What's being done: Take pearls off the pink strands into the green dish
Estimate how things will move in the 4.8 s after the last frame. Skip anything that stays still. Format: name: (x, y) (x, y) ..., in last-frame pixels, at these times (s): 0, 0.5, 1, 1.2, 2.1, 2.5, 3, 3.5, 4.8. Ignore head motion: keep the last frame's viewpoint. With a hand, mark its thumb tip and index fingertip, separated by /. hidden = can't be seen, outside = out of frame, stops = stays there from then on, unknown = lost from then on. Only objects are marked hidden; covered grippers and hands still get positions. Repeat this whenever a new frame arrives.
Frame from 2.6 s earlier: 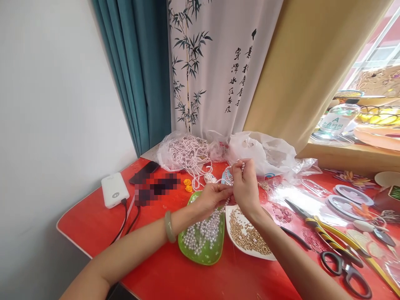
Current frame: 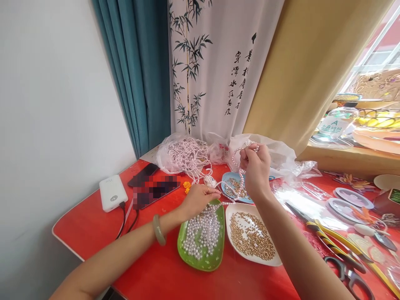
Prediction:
pink pearl strand: (241, 175) (245, 171) (239, 171) (239, 169) (242, 145) (206, 183) (206, 188) (212, 188) (194, 174)
left hand: (220, 196)/(223, 195) (215, 211)/(218, 211) (226, 200)/(227, 197) (225, 201)/(225, 200) (205, 192)/(206, 192) (206, 190)/(208, 192) (211, 201)/(211, 197) (219, 203)/(223, 202) (169, 214)/(184, 204)
right hand: (247, 154)/(254, 151) (257, 138)/(265, 134) (247, 139)/(254, 136) (250, 131)/(259, 127) (263, 91)/(271, 86) (209, 178)/(214, 180) (207, 188)/(213, 191) (213, 182)/(218, 187) (210, 168)/(217, 175)

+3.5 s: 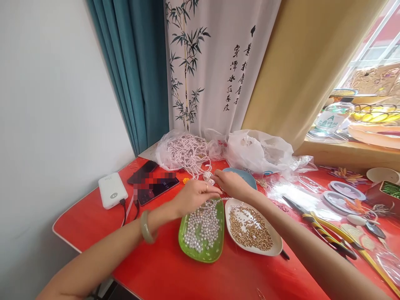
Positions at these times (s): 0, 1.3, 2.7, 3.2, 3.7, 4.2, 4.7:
pink pearl strand: (212, 183) (194, 170) (219, 180) (227, 179) (213, 181) (202, 193) (212, 185)
left hand: (219, 197)/(223, 196) (170, 209)/(185, 199) (211, 190)/(211, 190) (204, 199)/(204, 199) (195, 194)/(196, 197) (201, 196)/(202, 199) (199, 199)/(196, 200)
right hand: (212, 177)/(217, 182) (210, 163)/(217, 170) (216, 177)/(224, 184) (230, 164)/(239, 173) (213, 180)/(213, 183) (201, 193)/(209, 200) (213, 176)/(222, 182)

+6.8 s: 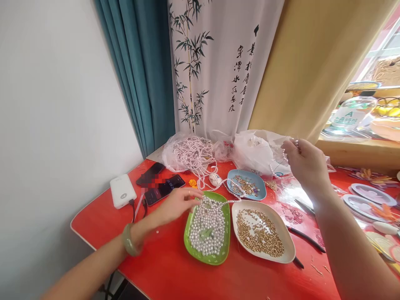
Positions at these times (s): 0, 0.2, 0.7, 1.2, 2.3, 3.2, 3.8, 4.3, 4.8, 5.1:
pink pearl strand: (283, 157) (276, 158) (258, 175) (254, 178) (252, 176) (256, 162) (252, 157) (231, 162) (226, 156) (228, 153)
green dish of pearls: (208, 227) (208, 227) (208, 227) (212, 229) (221, 224) stops
left hand: (200, 202)/(203, 201) (176, 207)/(177, 206) (161, 229)/(160, 232) (193, 229)/(194, 209) (219, 203)/(218, 189) (231, 162)/(239, 162) (207, 139)/(216, 151) (193, 124)/(204, 129) (156, 113)/(167, 111) (154, 120)/(162, 116)
right hand: (286, 143)/(286, 154) (277, 145)/(278, 155) (258, 152)/(261, 162) (253, 155)/(255, 165) (251, 154)/(252, 165) (241, 147)/(237, 145) (259, 141)/(252, 144) (246, 153)/(248, 167) (250, 153)/(243, 160) (253, 151)/(244, 153)

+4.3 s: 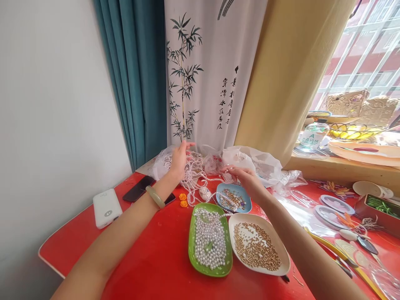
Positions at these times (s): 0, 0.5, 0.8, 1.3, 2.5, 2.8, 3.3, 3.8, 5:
pink pearl strand: (219, 177) (214, 171) (216, 168) (215, 194) (207, 200) (209, 202) (213, 203) stops
left hand: (185, 141)/(195, 146) (150, 129)/(161, 128) (147, 135)/(156, 132) (189, 154)/(194, 155) (206, 111)/(215, 113) (199, 99)/(209, 102) (202, 141)/(199, 144) (169, 183)/(169, 176) (171, 230)/(178, 232)
right hand: (231, 169)/(234, 181) (235, 169)/(229, 174) (238, 167)/(230, 168) (229, 183)/(220, 191) (210, 173)/(204, 179) (215, 172)/(210, 179) (220, 175)/(218, 182) stops

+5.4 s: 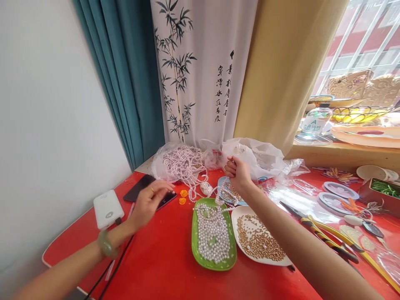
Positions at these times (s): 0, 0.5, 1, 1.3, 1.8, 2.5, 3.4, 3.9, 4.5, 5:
pink pearl strand: (221, 188) (222, 174) (222, 175) (218, 175) (224, 178) (226, 187) (238, 179) (247, 180) (244, 188) (228, 200)
left hand: (165, 191)/(171, 191) (91, 159)/(88, 161) (91, 167)/(91, 167) (192, 158)/(197, 159) (225, 157)/(227, 158) (225, 176)/(226, 176) (240, 194)/(244, 198) (235, 194)/(236, 200) (235, 197)/(233, 205) (232, 191)/(228, 200)
right hand: (230, 157)/(231, 159) (246, 149)/(248, 150) (249, 148)/(252, 149) (224, 148)/(221, 147) (226, 157)/(223, 153) (229, 167)/(228, 171) (261, 142)/(257, 141) (285, 145)/(285, 146) (288, 157)/(283, 160) (233, 195)/(226, 195)

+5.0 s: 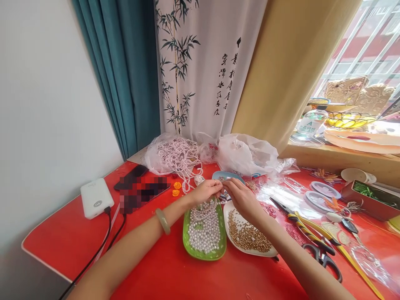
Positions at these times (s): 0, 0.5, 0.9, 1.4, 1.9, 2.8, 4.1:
pink pearl strand: (222, 194) (225, 195) (222, 195) (219, 201) (220, 202) (203, 204) (200, 210)
left hand: (227, 185)/(222, 194) (229, 187)/(228, 195) (226, 190)/(226, 198) (225, 198)/(229, 201) (221, 199)/(226, 201) (231, 218)/(232, 221) (246, 239)/(243, 238)
right hand: (227, 189)/(220, 189) (229, 182)/(228, 190) (226, 183)/(228, 195) (225, 186)/(226, 199) (224, 189)/(227, 201) (240, 214)/(239, 223) (257, 214)/(250, 216)

